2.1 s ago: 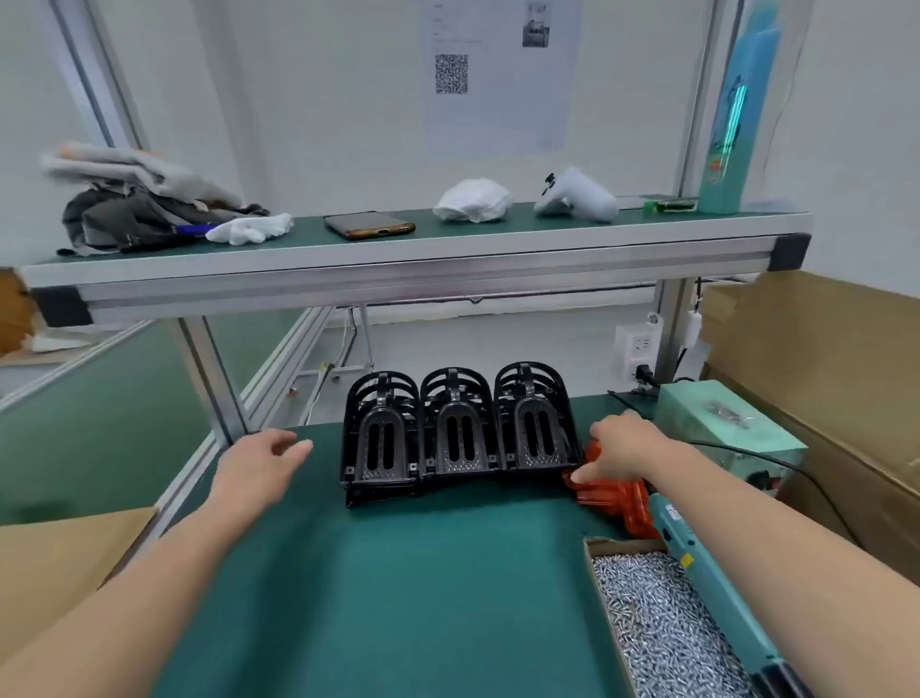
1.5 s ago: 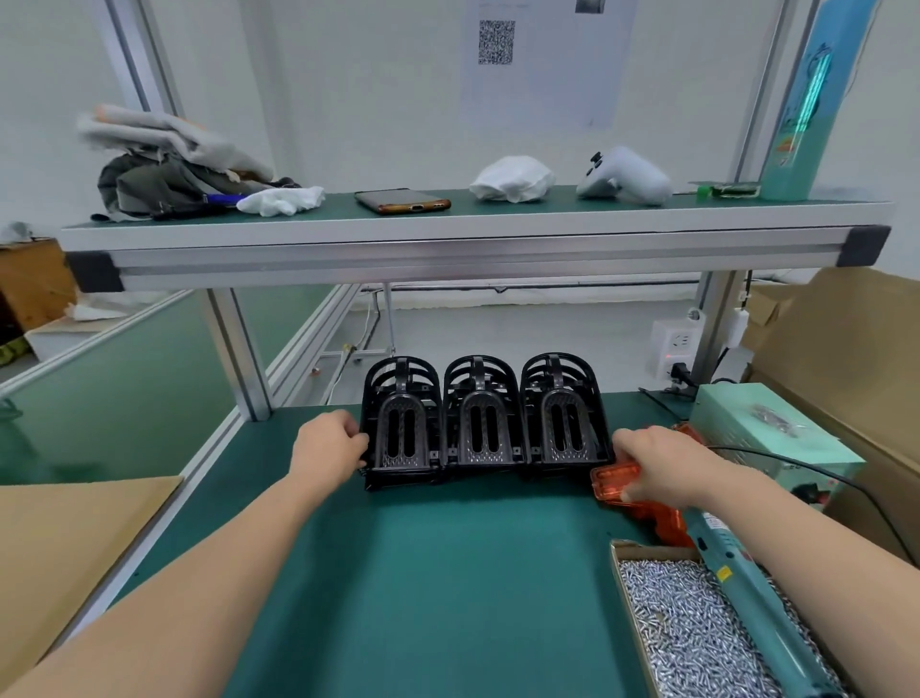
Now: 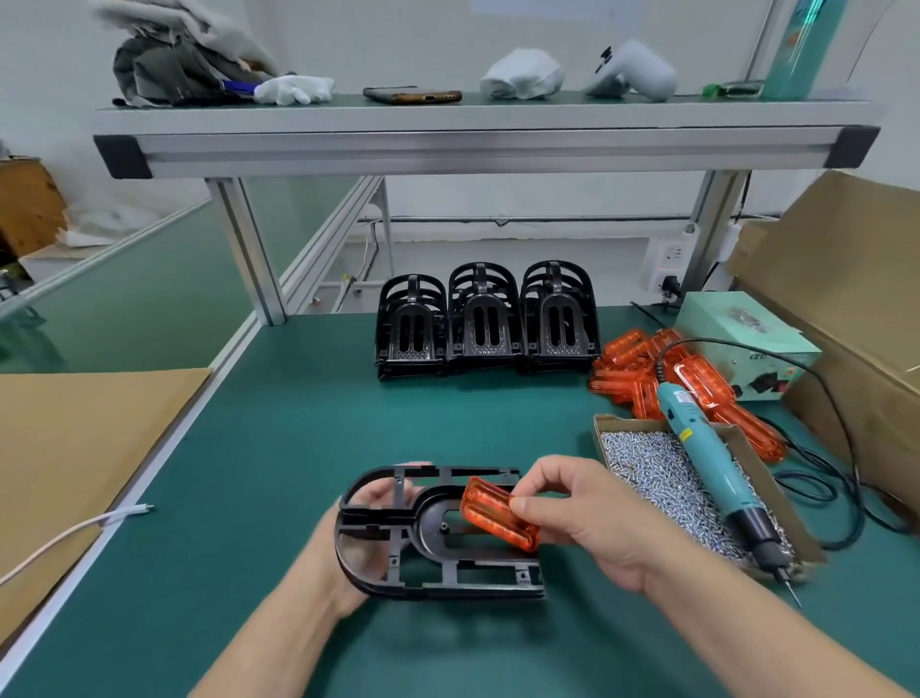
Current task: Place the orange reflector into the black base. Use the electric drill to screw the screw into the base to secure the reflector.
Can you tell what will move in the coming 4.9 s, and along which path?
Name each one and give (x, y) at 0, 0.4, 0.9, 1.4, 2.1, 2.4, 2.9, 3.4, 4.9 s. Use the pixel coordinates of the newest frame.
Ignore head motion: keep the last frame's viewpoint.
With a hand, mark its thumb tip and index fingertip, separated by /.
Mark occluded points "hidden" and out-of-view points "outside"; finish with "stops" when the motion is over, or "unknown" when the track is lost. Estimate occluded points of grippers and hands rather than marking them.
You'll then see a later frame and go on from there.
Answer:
black plastic base: (438, 533) (457, 567) (465, 595) (481, 611) (491, 597) (468, 600) stops
orange reflector: (499, 514) (503, 532) (497, 585) (496, 590) (520, 585) (511, 590) stops
teal electric drill: (712, 458) (712, 458) (712, 458) (712, 458) (709, 459) (706, 452) (753, 416) (756, 381) (666, 360)
left hand: (394, 474)/(424, 467) (389, 523)/(407, 514) (402, 534)/(419, 528) (481, 579)/(487, 572) (526, 584)/(488, 609) (624, 481)/(631, 472) (671, 484)/(671, 489) (659, 490)/(657, 489) (511, 511)/(511, 496)
right hand: (511, 511)/(518, 506) (513, 522)/(520, 522) (501, 560)/(503, 563) (510, 561)/(520, 563) (671, 455)/(729, 446) (674, 450)/(714, 441) (705, 390)/(714, 408) (720, 344)/(724, 360) (619, 328)/(621, 363)

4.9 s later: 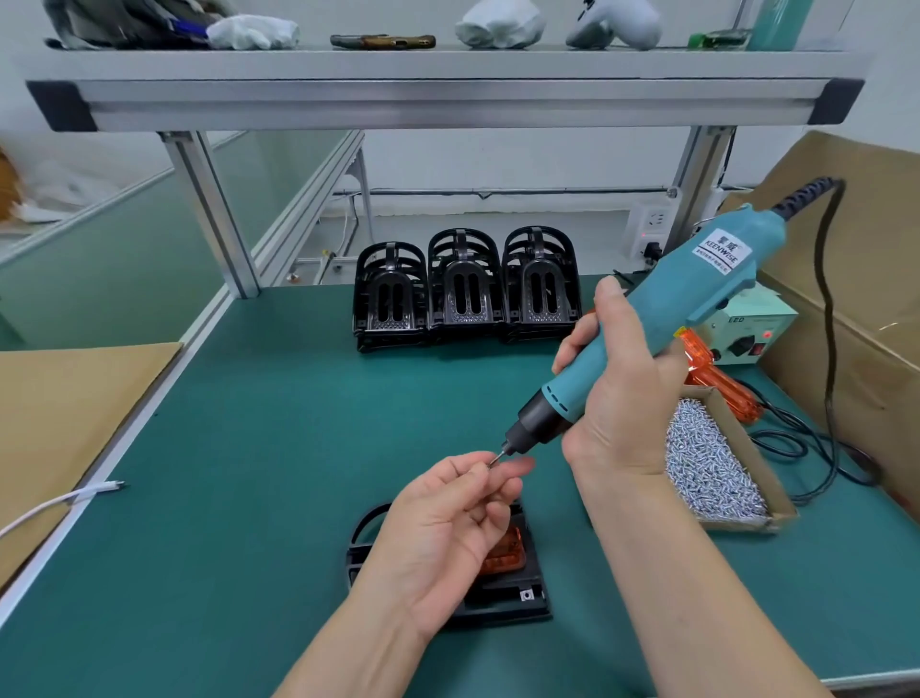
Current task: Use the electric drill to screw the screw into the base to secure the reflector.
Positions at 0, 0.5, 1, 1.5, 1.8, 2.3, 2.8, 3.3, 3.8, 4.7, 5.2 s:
black plastic base: (453, 568) (453, 568) (453, 568) (453, 568) (443, 559) (433, 564) (433, 568) (446, 561) (457, 566) stops
teal electric drill: (647, 317) (666, 325) (665, 354) (613, 340) (519, 369) (449, 380) (384, 395) (453, 340) (727, 292) (788, 303) (738, 301)
small silver screw: (492, 463) (489, 462) (484, 462) (478, 510) hidden hidden hidden hidden hidden hidden hidden
left hand: (491, 473)/(492, 460) (489, 466)/(486, 456) (491, 467)/(485, 458) (440, 557)/(406, 454) (454, 635)/(407, 475) (454, 632)/(409, 475) (457, 628)/(424, 482) (456, 632)/(413, 479) (497, 475)/(492, 448) (627, 438)/(633, 440) (531, 474)/(545, 438)
right hand: (600, 284)/(602, 321) (612, 295)/(614, 326) (614, 321)/(626, 345) (553, 322)/(563, 341) (465, 363)/(478, 380) (401, 388)/(421, 397) (347, 430)/(380, 432) (396, 364)/(412, 370) (660, 280)/(673, 299) (720, 285)/(739, 299) (670, 276)/(679, 308)

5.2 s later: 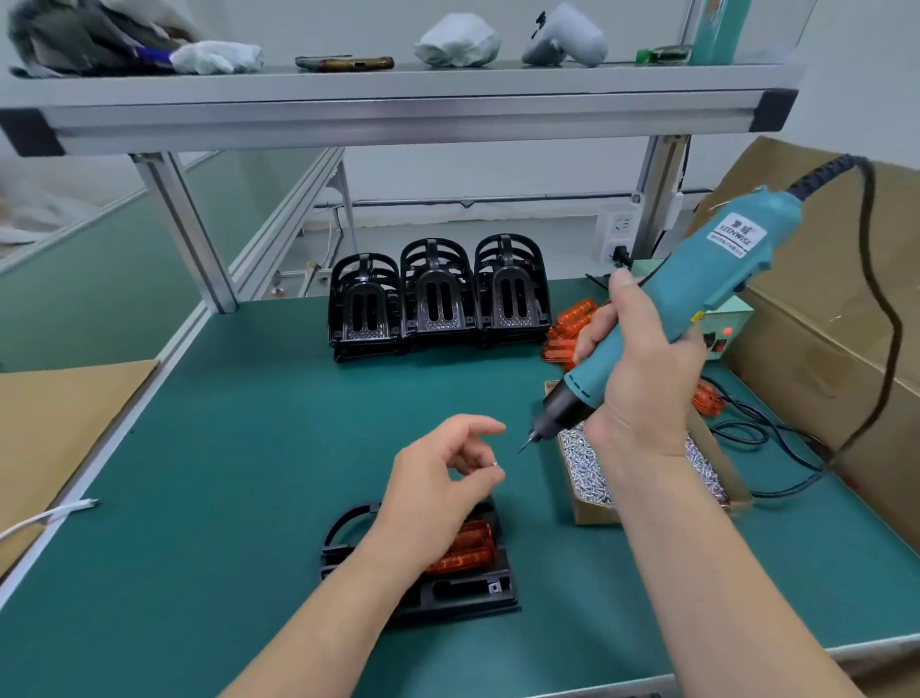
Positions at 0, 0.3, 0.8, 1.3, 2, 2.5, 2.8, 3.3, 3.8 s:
teal electric drill: (670, 299) (632, 305) (630, 313) (626, 326) (567, 371) (520, 381) (490, 385) (495, 387) (507, 402)
small silver screw: hidden (492, 468) (489, 476) (484, 485) (484, 533) hidden hidden hidden hidden
left hand: (497, 473)/(508, 437) (494, 475)/(499, 418) (492, 479)/(494, 423) (482, 489)/(489, 425) (482, 616)/(455, 474) (483, 616)/(456, 477) (482, 611)/(461, 480) (485, 607)/(459, 479) (483, 610)/(457, 472)
right hand: (613, 278)/(622, 308) (569, 287)/(578, 317) (569, 293)/(578, 324) (564, 311)/(576, 335) (513, 357)/(524, 373) (467, 381)/(479, 390) (435, 396)/(452, 406) (444, 398)/(465, 418) (449, 412)/(461, 425)

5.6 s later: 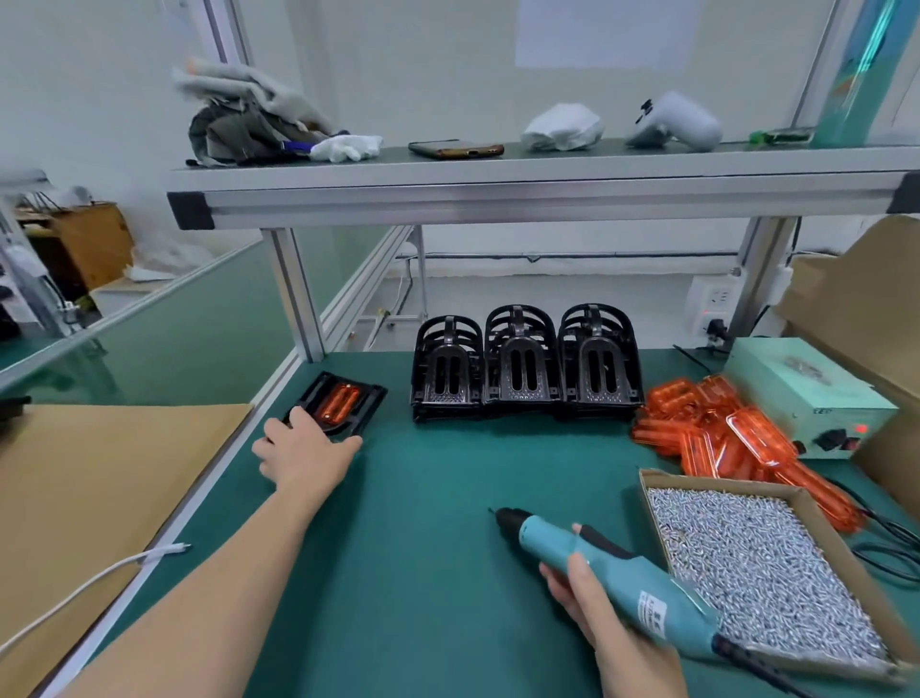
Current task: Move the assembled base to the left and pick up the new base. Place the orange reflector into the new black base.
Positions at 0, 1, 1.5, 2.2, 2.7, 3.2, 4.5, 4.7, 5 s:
teal electric drill: hidden hidden hidden (684, 528) (775, 547) (792, 568) (838, 601) stops
black plastic base: (447, 361) (447, 361) (450, 360) (410, 356) (431, 440) (505, 548) (508, 579) (529, 572) (545, 597)

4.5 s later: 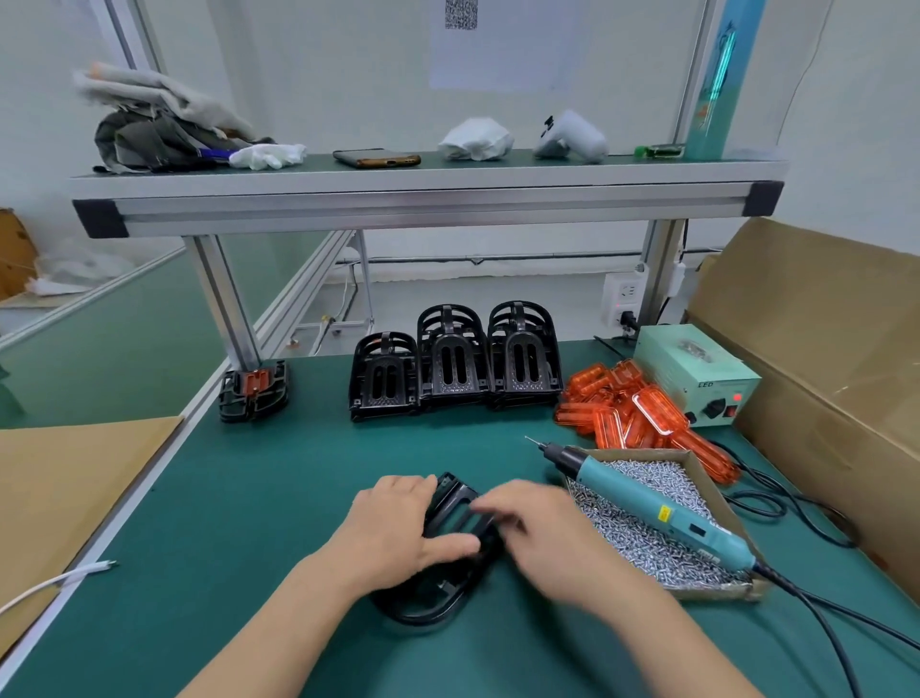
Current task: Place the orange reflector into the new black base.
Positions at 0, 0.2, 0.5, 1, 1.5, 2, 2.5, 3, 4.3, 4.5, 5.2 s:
black plastic base: (438, 554) (458, 546) (470, 565) (470, 578) (461, 578) (461, 578) (461, 578) (461, 578) (464, 585) (469, 587) (483, 594)
orange reflector: hidden hidden hidden (585, 390) (491, 441) (468, 465) (477, 478) (476, 496) (488, 580) (490, 582) (508, 593)
left hand: (475, 539)/(436, 481) (492, 597)/(445, 481) (465, 634)/(492, 484) (472, 651)/(501, 489) (445, 449)/(449, 419) (453, 488)/(457, 440) (459, 500)/(463, 448) (459, 519)/(463, 468) (458, 590)/(474, 522) (491, 626)/(496, 560) (503, 660)/(504, 573)
right hand: (507, 517)/(470, 511) (598, 412)/(585, 403) (584, 420)/(633, 409) (567, 405)/(591, 385) (473, 471)/(493, 407) (468, 492)/(474, 419) (486, 498)/(486, 453) (486, 515)/(487, 471) (493, 565)/(494, 547) (504, 544)/(501, 539) (648, 453)/(604, 468)

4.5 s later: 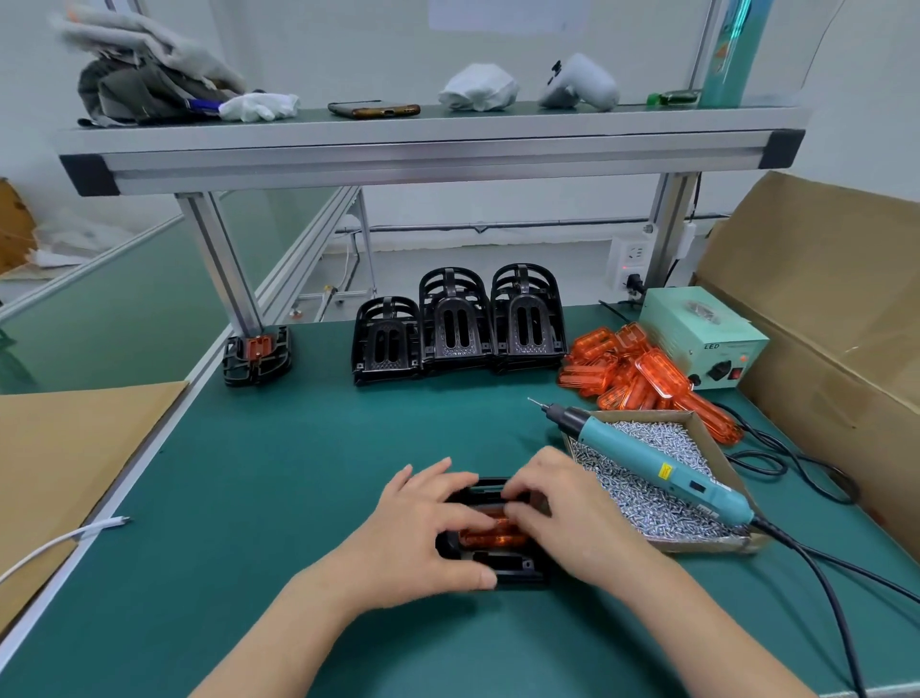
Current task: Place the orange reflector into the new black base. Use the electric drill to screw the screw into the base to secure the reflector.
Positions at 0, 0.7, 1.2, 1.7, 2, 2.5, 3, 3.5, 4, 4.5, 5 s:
teal electric drill: (658, 468) (666, 455) (677, 451) (749, 412) (794, 382) (788, 369) (743, 374) (724, 376) (701, 390) (646, 403) (580, 416)
orange reflector: (492, 531) (510, 541) (521, 539) (521, 539) (521, 539) (521, 539) (521, 539) (521, 539) (521, 539) (509, 548) (506, 547)
small silver screw: hidden hidden hidden hidden hidden (572, 440) (551, 442) (537, 448) (531, 456) (537, 524) hidden
left hand: (493, 576)/(498, 516) (504, 607)/(506, 528) (557, 436)/(583, 429) (604, 465)/(603, 451) (608, 472)/(605, 475) (568, 450)/(567, 437) (547, 454)/(545, 441) (534, 461)/(529, 448) (527, 463)/(528, 423) (524, 576)/(518, 534) (517, 607)/(516, 533)
right hand: (507, 500)/(503, 496) (651, 413)/(607, 429) (663, 405)/(617, 413) (674, 373)/(670, 380) (726, 350)/(746, 362) (736, 325)/(726, 341) (693, 329)/(689, 346) (672, 330)/(672, 347) (656, 344)/(658, 359) (583, 369)/(592, 381) (528, 387)/(539, 395)

